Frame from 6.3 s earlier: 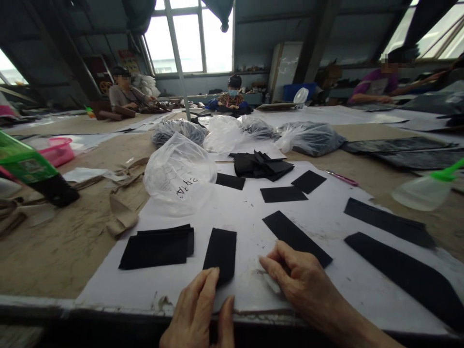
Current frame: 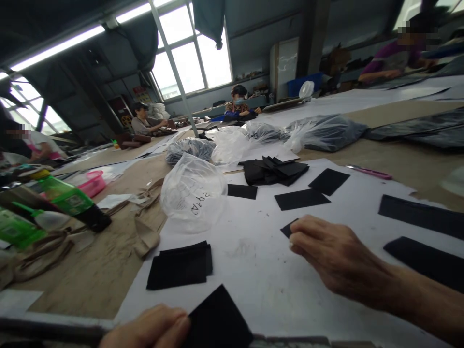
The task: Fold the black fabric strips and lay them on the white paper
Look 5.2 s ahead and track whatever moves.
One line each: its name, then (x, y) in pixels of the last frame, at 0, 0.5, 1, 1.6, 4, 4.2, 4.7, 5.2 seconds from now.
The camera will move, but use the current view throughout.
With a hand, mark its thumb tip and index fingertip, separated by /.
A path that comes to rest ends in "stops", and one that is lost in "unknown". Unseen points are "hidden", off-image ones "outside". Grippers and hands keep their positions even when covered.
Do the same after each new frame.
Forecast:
black fabric strip: hidden outside (196, 304) (185, 306) (177, 307) (174, 280) (175, 278) (176, 277)
stack of black fabric strips: (180, 266) (180, 266) (180, 266) (180, 266) (180, 266) (180, 266) (180, 266) (178, 255)
small crumpled white wad: (293, 243) (219, 309) (261, 238) (252, 218) (255, 216) stops
right hand: (296, 241)/(297, 260) (232, 323)/(224, 324) (269, 233)/(253, 232) (247, 219)/(238, 208) (213, 274)/(208, 285) (200, 253)/(197, 260) (201, 255)/(194, 256) (199, 252)/(191, 254)

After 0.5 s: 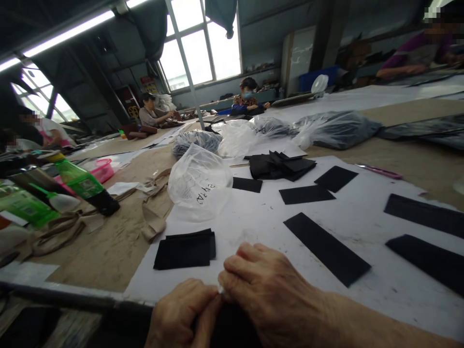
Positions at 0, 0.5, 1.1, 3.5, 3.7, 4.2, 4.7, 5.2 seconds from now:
black fabric strip: (232, 328) (202, 281) (192, 282) (185, 282) (181, 260) stops
stack of black fabric strips: (185, 249) (185, 249) (185, 249) (185, 249) (185, 249) (185, 249) (184, 239) (184, 239)
small crumpled white wad: (223, 288) (265, 229) (257, 210) stops
right hand: (236, 298)/(228, 299) (274, 223)/(258, 221) (253, 208)/(245, 198) (218, 256)/(213, 266) (206, 238)/(203, 244) (207, 240)/(199, 240) (205, 237)/(197, 238) (203, 244)/(196, 237)

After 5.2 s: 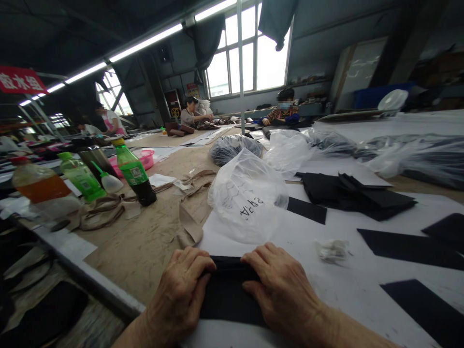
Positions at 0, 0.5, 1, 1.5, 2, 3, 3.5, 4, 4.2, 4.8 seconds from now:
black fabric strip: (227, 299) (225, 299) (238, 318) (241, 325) (247, 326) (238, 311) (241, 309) hidden hidden hidden
stack of black fabric strips: (228, 267) (226, 268) (235, 274) (239, 276) (234, 281) (238, 285) (244, 290) (248, 284) (254, 290) (251, 293)
left hand: (203, 274)/(215, 272) (201, 275)/(214, 250) (222, 287)/(238, 280) (224, 293)/(235, 290) (215, 302)/(229, 298) (213, 281)/(229, 278) (219, 278)/(240, 258) (224, 274)/(239, 255) (233, 278)/(245, 254) (224, 273)/(225, 242)
right hand: (252, 282)/(243, 268) (253, 275)/(246, 274) (255, 288)/(247, 294) (257, 279)/(246, 278) (248, 260)/(241, 258) (260, 277)/(245, 270) (262, 281)/(250, 276) (257, 286)/(249, 249) (257, 285)/(251, 246) (267, 269)/(259, 265)

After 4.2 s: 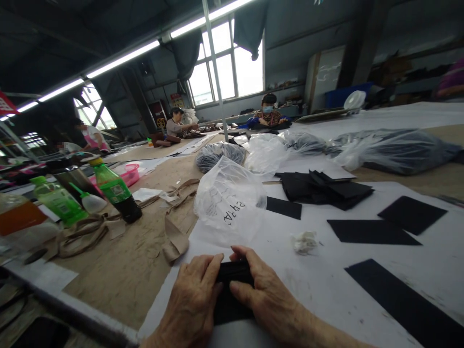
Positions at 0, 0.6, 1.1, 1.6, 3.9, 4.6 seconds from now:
stack of black fabric strips: (229, 290) (227, 292) (223, 297) (218, 302) (227, 287) (222, 289)
left hand: (216, 283)/(226, 257) (205, 279)/(206, 249) (207, 271)/(215, 267) (207, 272)/(212, 271) (207, 271)/(208, 255) (201, 287)/(206, 256)
right hand: (237, 285)/(231, 249) (245, 269)/(238, 266) (244, 273)/(233, 269) (244, 268)/(230, 269) (246, 276)/(238, 267) (242, 259)/(226, 254)

